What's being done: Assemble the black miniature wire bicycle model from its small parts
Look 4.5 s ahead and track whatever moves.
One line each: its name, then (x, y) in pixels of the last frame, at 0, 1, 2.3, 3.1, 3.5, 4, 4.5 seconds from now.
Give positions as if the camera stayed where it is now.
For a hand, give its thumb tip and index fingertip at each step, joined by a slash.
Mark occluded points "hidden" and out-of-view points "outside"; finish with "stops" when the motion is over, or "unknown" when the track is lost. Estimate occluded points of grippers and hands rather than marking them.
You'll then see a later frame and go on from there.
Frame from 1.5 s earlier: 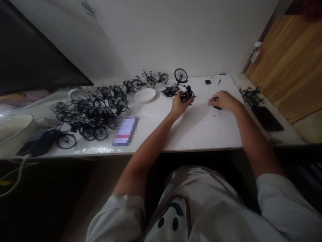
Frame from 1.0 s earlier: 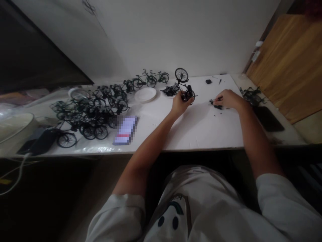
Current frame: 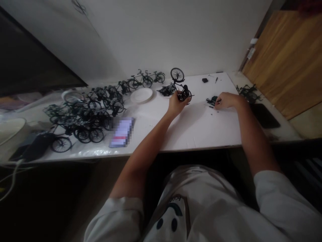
small black screwdriver: (218, 101) (205, 102) (206, 103) (207, 103) (207, 103) (206, 103) (203, 94)
right hand: (214, 110)/(217, 108) (204, 107)/(203, 107) (202, 107)/(202, 107) (203, 108)/(203, 107) (204, 107)/(202, 107) (205, 106)/(203, 106) (194, 94)/(197, 94)

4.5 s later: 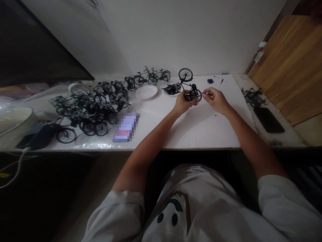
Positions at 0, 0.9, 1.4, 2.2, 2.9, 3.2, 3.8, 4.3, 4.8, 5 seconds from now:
small black screwdriver: (209, 95) (208, 98) (209, 97) (211, 95) (211, 95) (209, 97) (223, 81) (216, 93) (212, 102) (211, 102)
right hand: (199, 94)/(202, 95) (196, 98)/(201, 99) (198, 98)/(200, 98) (199, 99)/(202, 99) (199, 101)/(202, 100) (197, 102)/(202, 101) (214, 79)/(212, 84) (213, 93)/(211, 98) (207, 101)/(205, 101) (206, 101)/(204, 102)

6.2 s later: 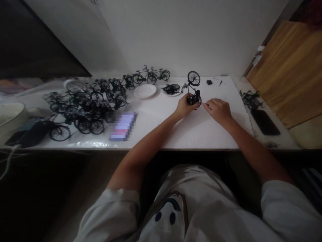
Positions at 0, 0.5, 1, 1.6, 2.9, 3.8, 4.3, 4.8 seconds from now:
right hand: (203, 103)/(206, 108) (205, 105)/(206, 103) (203, 102)/(208, 104) (204, 104)/(206, 104) (204, 100)/(202, 109) (205, 99)/(203, 109) (204, 103)/(203, 106) (208, 97)/(205, 110)

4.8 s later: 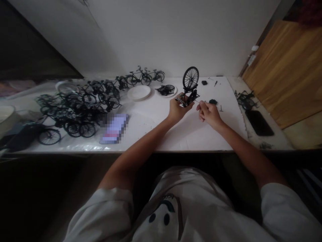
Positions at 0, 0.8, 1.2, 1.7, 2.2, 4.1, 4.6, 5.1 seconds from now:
small black screwdriver: (198, 102) (198, 103) (199, 104) (199, 105) (199, 106) hidden hidden (260, 100)
right hand: (200, 98)/(198, 111) (198, 104)/(198, 107) (198, 102)/(198, 112) (197, 105)/(197, 109) (198, 100)/(197, 110) unknown

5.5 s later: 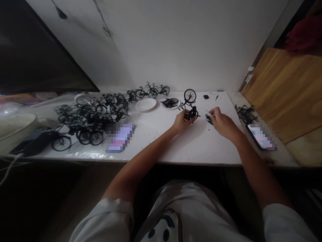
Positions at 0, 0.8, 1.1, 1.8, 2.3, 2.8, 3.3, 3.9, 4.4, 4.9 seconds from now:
black miniature bicycle model: (190, 108) (187, 107) stops
small black screwdriver: (210, 114) (202, 111) (201, 114) (200, 117) (201, 117) (200, 117) (201, 117) (197, 116) stops
right hand: (211, 116)/(209, 113) (201, 111)/(201, 112) (197, 113)/(195, 112) (196, 117)/(194, 116) (196, 117)/(194, 116) (197, 118)/(195, 117) (197, 118)/(194, 117) (195, 118)/(195, 118) (194, 113)/(194, 121) (194, 115)/(194, 118)

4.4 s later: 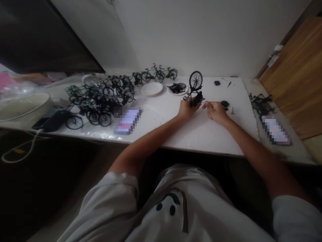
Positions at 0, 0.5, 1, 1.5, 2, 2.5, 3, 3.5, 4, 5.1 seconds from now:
black miniature bicycle model: (195, 92) (195, 90) (197, 91) (194, 88) (194, 95) (196, 97) (204, 91) (204, 96) (203, 98) (199, 100)
small black screwdriver: (206, 102) (205, 101) (205, 102) (209, 99) (212, 100) (215, 100) (217, 100) (225, 92) (223, 91) (216, 96)
left hand: (201, 104)/(199, 104) (201, 101)/(200, 102) (201, 102)/(201, 101) (203, 100)/(198, 101) (201, 95)/(201, 101) (201, 94)/(202, 105) (203, 97)/(204, 102) (193, 89)/(189, 89) (197, 88)/(197, 96) (197, 91)/(192, 93)
right hand: (204, 99)/(203, 109) (203, 102)/(203, 105) (204, 99)/(201, 108) (207, 96)/(206, 103) unknown

